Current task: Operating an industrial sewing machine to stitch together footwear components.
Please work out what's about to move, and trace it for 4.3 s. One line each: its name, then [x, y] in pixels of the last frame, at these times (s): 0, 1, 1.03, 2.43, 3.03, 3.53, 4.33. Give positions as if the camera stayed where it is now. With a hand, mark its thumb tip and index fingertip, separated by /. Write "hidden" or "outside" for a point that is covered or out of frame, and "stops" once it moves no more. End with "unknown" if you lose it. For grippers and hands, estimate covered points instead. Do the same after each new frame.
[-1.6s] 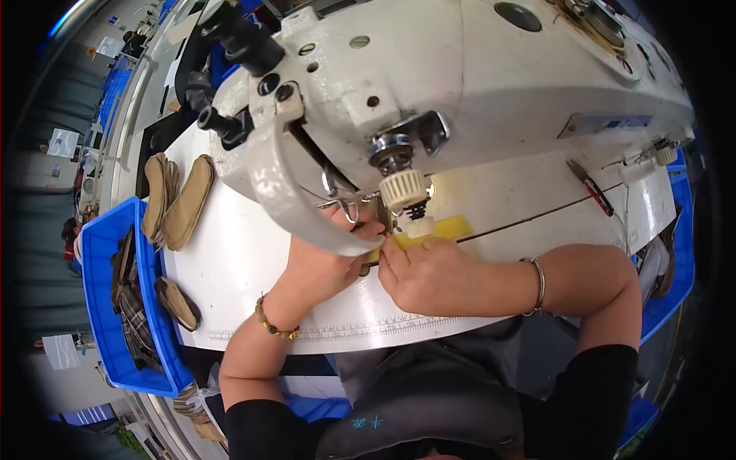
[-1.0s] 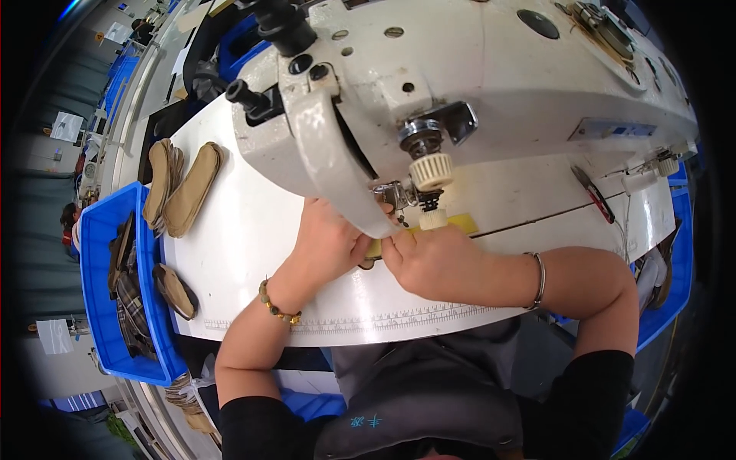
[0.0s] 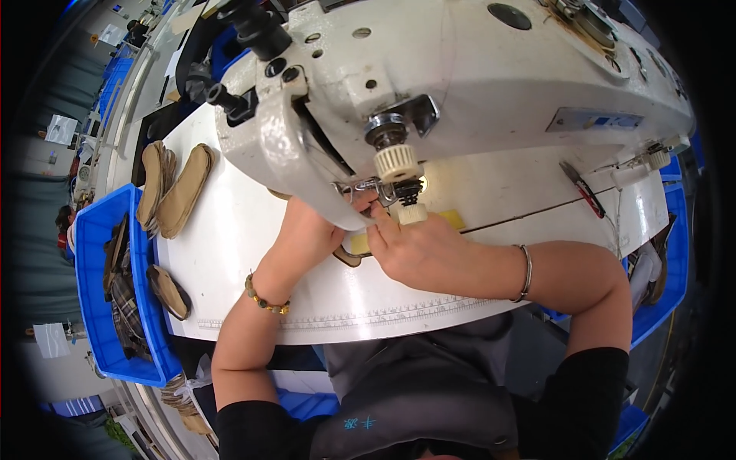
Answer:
plaid fabric upper with tan lining: [328, 207] [358, 209] [359, 209] [305, 183] [306, 174] [307, 174] [299, 192]
left hand: [358, 206]/[366, 200] [340, 213]/[354, 196] [341, 212]/[355, 195] [352, 223]/[367, 211] [354, 212]/[359, 202] [359, 219]/[369, 203] [356, 224]/[373, 203]
right hand: [391, 249]/[393, 241] [402, 214]/[410, 212] [401, 214]/[408, 210] [397, 213]/[388, 205] [389, 205]/[389, 200] [415, 217]/[396, 197] [411, 231]/[403, 220]

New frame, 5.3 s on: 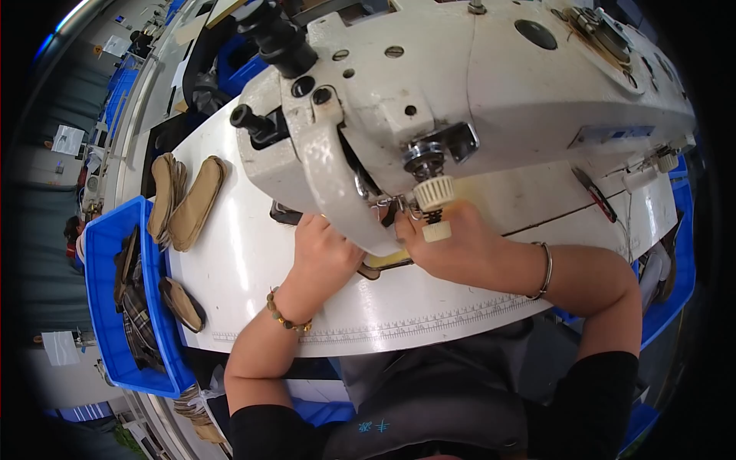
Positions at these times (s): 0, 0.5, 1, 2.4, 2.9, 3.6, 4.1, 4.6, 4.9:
plaid fabric upper with tan lining: [308, 214] [300, 220] [306, 212] [302, 219] [294, 220] [288, 216] [305, 268] [522, 291] [679, 314]
left hand: [365, 229]/[375, 210] [368, 233]/[372, 214] [370, 225]/[375, 210] [365, 230]/[376, 212] [368, 225]/[372, 210] [363, 212]/[363, 209] [348, 269]/[360, 255] [407, 338]/[404, 340] [374, 302]/[375, 302]
right hand: [424, 239]/[414, 229] [410, 231]/[398, 216] [422, 236]/[405, 220] [421, 253]/[425, 251] [421, 255]/[427, 251] [418, 257]/[425, 253] [420, 239]/[427, 236] [563, 317]/[543, 321] [584, 317]/[575, 302]

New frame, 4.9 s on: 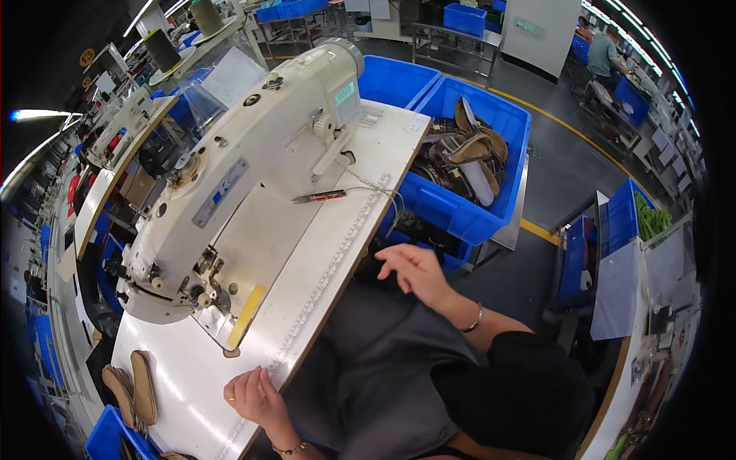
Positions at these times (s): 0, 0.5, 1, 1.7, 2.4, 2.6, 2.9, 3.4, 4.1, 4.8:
flat tan oval fabric panel: [144, 388] [144, 388] [146, 381] [222, 363] stops
left hand: [259, 371]/[257, 370] [204, 380]/[195, 376] [154, 381]/[152, 385] [208, 404]/[187, 405] [211, 453]/[200, 441] [221, 454]/[214, 441] [234, 459]/[233, 450] [252, 454]/[251, 453] [350, 373]/[347, 372] [351, 373]/[348, 371]
right hand: [392, 255]/[379, 256] [283, 313]/[290, 311] [288, 304]/[291, 303] [287, 373]/[250, 341] [285, 366]/[249, 336] [284, 364]/[249, 336] [282, 362]/[248, 335] [279, 363]/[249, 336] [269, 364]/[246, 336] [265, 363]/[244, 338]

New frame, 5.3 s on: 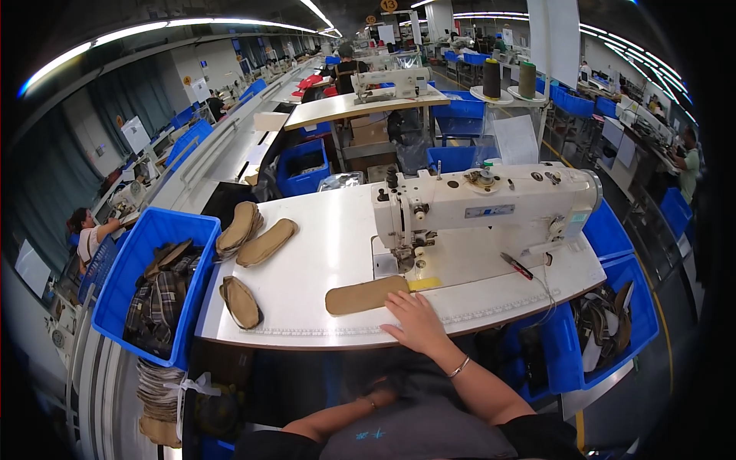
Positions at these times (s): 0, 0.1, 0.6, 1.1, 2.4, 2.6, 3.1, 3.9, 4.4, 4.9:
plaid fabric upper with tan lining: [240, 302] [240, 302] [240, 302] [240, 302] [231, 284] [310, 283] [351, 340] [380, 361] [378, 356] [383, 366]
left hand: [392, 396]/[396, 389] [393, 394]/[397, 386] [375, 371]/[368, 361] [371, 407]/[380, 400] [234, 326]/[236, 315] [290, 329]/[300, 311] [281, 345]/[333, 318] [367, 344]/[374, 350] [374, 342]/[373, 346] [383, 358]/[382, 351]

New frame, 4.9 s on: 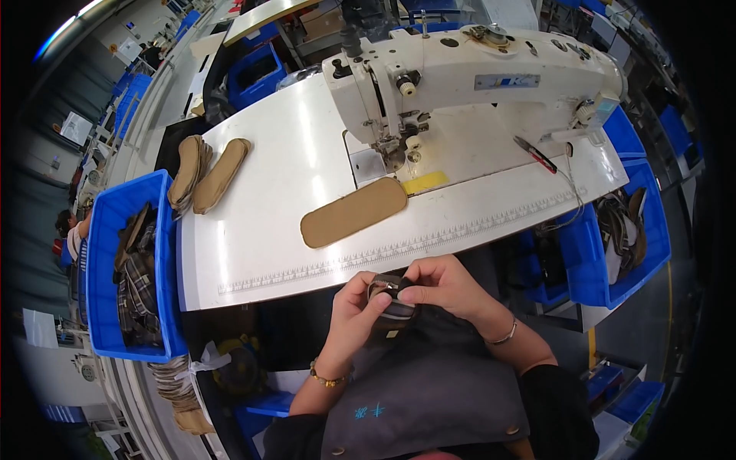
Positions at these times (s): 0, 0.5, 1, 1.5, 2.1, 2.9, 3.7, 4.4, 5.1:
flat tan oval fabric panel: [354, 212] [356, 208] [335, 210] hidden hidden [309, 201] [309, 202] [312, 173] [307, 173]
plaid fabric upper with tan lining: [391, 304] [369, 272] [341, 213] [334, 205] [337, 204] [338, 203] [340, 205] [337, 183] [335, 181]
left hand: [389, 294]/[387, 284] [379, 247]/[374, 249] [370, 179]/[372, 179] [371, 182]/[370, 181] [374, 183]/[373, 183] [377, 187]/[373, 184] [379, 188]/[373, 181] [368, 157]/[375, 146] [364, 156]/[370, 144]
right hand: [401, 295]/[402, 294] [410, 240]/[396, 225] [387, 231]/[384, 215] [394, 225]/[385, 213] [401, 212]/[393, 200] [411, 221]/[401, 207] [413, 222]/[399, 206] [410, 192]/[393, 173] [411, 192]/[396, 176]

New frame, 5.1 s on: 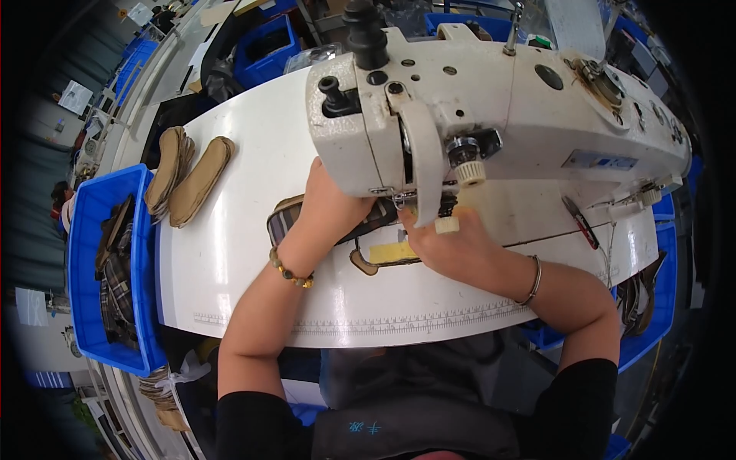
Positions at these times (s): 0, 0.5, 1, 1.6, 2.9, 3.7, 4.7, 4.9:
flat tan oval fabric panel: [297, 200] [304, 196] [302, 203] [300, 207] [293, 211] [289, 220] hidden hidden
plaid fabric upper with tan lining: [331, 220] [334, 217] [333, 224] [334, 226] [326, 226] [330, 235] [345, 261] [358, 272]
left hand: [372, 187]/[382, 172] [383, 220]/[391, 204] [388, 213]/[391, 199] [388, 209]/[390, 199] [371, 210]/[378, 196] [382, 207]/[381, 180] [384, 210]/[377, 182] [380, 215]/[371, 195]
right hand: [425, 237]/[410, 214] [428, 222]/[412, 206] [413, 222]/[413, 221] [412, 226]/[401, 216] [416, 248]/[406, 235] [411, 248]/[388, 221] [412, 240]/[401, 225] [408, 244]/[413, 240]

